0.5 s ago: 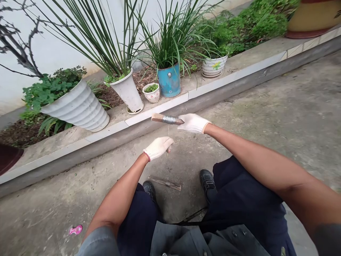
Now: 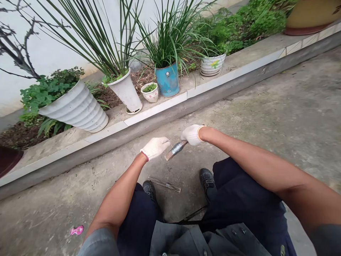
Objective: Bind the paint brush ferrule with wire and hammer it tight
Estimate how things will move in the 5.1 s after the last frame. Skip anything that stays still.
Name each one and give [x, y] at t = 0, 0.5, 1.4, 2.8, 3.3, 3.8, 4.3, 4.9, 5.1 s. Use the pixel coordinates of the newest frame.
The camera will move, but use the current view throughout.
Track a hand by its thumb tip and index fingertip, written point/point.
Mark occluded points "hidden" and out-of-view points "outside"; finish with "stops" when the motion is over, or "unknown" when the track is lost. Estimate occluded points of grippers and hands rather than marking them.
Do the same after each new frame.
wooden brush handle with wire coil: [177, 149] [170, 114] [165, 134] [173, 128] [171, 150] [176, 130] [173, 152] [175, 135] [177, 150]
thin metal wire: [167, 130] [166, 128] [167, 154] hidden hidden hidden hidden [168, 156] [168, 156]
right hand: [193, 143]/[189, 144] [177, 128]/[176, 127] [177, 142]/[178, 139] [187, 130]/[185, 128] [186, 150]/[186, 148] [190, 132]/[186, 130] [188, 152]/[188, 148] [189, 135]/[186, 134] [193, 146]/[189, 146]

